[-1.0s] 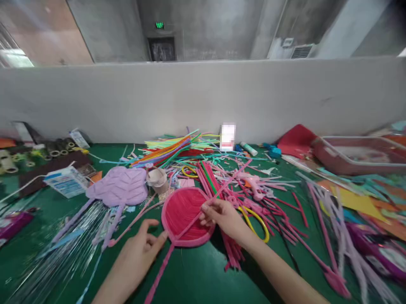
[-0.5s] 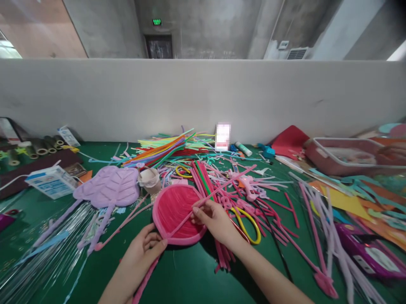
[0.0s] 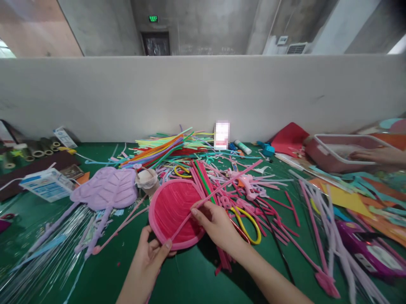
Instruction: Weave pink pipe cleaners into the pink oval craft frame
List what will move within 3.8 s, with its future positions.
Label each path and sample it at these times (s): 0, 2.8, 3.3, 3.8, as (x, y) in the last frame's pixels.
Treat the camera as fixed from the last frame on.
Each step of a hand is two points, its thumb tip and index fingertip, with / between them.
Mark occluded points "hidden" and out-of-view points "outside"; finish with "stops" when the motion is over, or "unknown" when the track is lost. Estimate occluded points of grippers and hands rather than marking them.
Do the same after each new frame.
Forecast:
pink oval fan frame with handle: (177, 214) hidden (171, 222) (171, 222)
pink pipe cleaner: (206, 198) hidden (197, 202) (173, 183)

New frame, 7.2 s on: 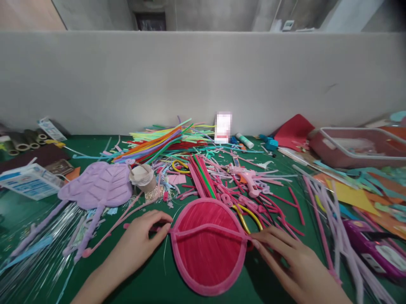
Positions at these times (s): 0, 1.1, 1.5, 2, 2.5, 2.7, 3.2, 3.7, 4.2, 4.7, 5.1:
pink pipe cleaner: (244, 237) (239, 241) (241, 242) (240, 243) (234, 240) (214, 226) (226, 243) (193, 226) (195, 228) (200, 230) (201, 236)
left hand: (171, 224)/(173, 226) (167, 257)/(176, 241) (166, 256)/(176, 247) (172, 254)/(181, 236) (175, 253)/(180, 235) (177, 255)/(179, 233) (176, 244)/(178, 234) (177, 228)/(175, 238) (177, 228)/(173, 240) (180, 225)/(175, 235) (180, 225)/(175, 235)

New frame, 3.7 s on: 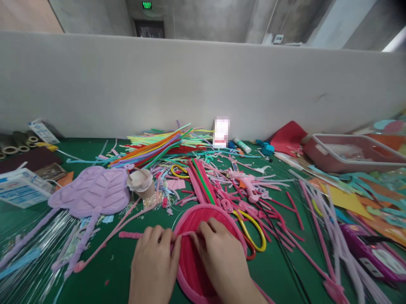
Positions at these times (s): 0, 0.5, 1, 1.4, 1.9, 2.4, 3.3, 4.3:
pink pipe cleaner: (193, 233) (196, 236) (201, 238) (202, 244) (202, 253) (224, 259) (223, 260) (230, 258)
left hand: (177, 236)/(174, 247) (178, 236)/(173, 249) (180, 233)/(175, 244) (181, 232)/(175, 244) (182, 233)/(175, 243) (179, 238)/(175, 247) (204, 248)/(182, 253) (208, 258)/(180, 255)
right hand: (199, 231)/(200, 235) (215, 250)/(199, 235) (220, 260)/(202, 238) (218, 267)/(199, 243) (223, 271)/(204, 265) (231, 270)/(205, 260) unknown

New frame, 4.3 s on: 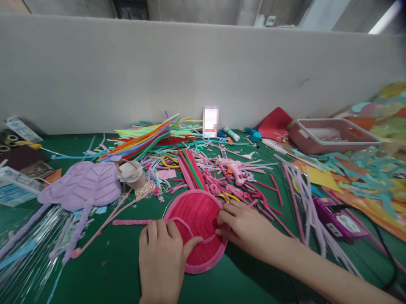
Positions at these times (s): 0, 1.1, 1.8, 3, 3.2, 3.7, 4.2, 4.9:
pink pipe cleaner: (216, 234) (214, 218) (207, 207) (195, 225) (199, 219) (196, 214) (213, 195) (214, 204)
left hand: (196, 236)/(171, 235) (167, 226)/(169, 232) (187, 245)/(180, 259) (193, 272)/(195, 276) (191, 268)/(194, 272) (177, 289)/(190, 244) (179, 199)/(179, 204) (182, 209)/(182, 217)
right hand: (219, 227)/(220, 227) (202, 221)/(196, 222) (190, 228)/(177, 220) (193, 223)/(177, 231) (192, 217)/(181, 233) (192, 209)/(180, 201) (193, 203)/(183, 193) (207, 204)/(187, 206)

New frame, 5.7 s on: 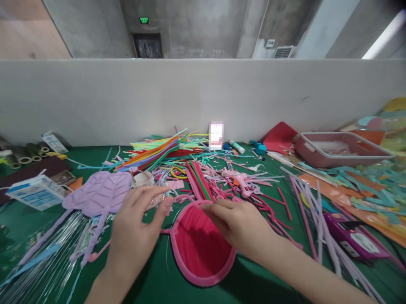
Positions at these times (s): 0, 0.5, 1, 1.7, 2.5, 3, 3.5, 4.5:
pink pipe cleaner: (206, 203) (185, 202) (187, 201) (188, 211) (183, 220) (181, 229) (174, 217) (217, 255)
left hand: (175, 202)/(175, 199) (191, 203)/(191, 212) (190, 208)/(191, 219) (192, 212)/(188, 233) (187, 219)/(183, 245) (183, 215)/(178, 239) (168, 202)/(184, 208) (176, 233)/(179, 233)
right hand: (212, 210)/(199, 210) (196, 225)/(185, 216) (200, 223)/(190, 221) (195, 237)/(186, 236) (202, 246)/(194, 248) (206, 244)/(200, 248) (209, 235)/(204, 236) (234, 235)/(228, 244)

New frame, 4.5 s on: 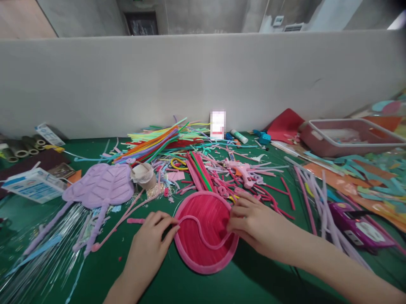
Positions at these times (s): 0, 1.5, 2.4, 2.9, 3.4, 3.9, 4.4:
pink oval fan frame with handle: (206, 231) (203, 237) (200, 192) (202, 194) (201, 196) (193, 195) (187, 189)
pink pipe cleaner: (219, 246) (222, 255) (224, 190) (223, 187) (222, 187) (222, 200) (200, 176)
left hand: (178, 225)/(180, 225) (183, 237)/(179, 230) (201, 219)/(185, 207) (204, 223)/(189, 210) (203, 224)/(191, 212) (194, 219)/(182, 204) (186, 211)/(177, 202)
right hand: (236, 226)/(230, 236) (244, 214)/(230, 206) (217, 188)/(218, 191) (221, 182)/(214, 173) (221, 184)/(217, 162) (225, 196)/(220, 199) (205, 170)/(202, 180)

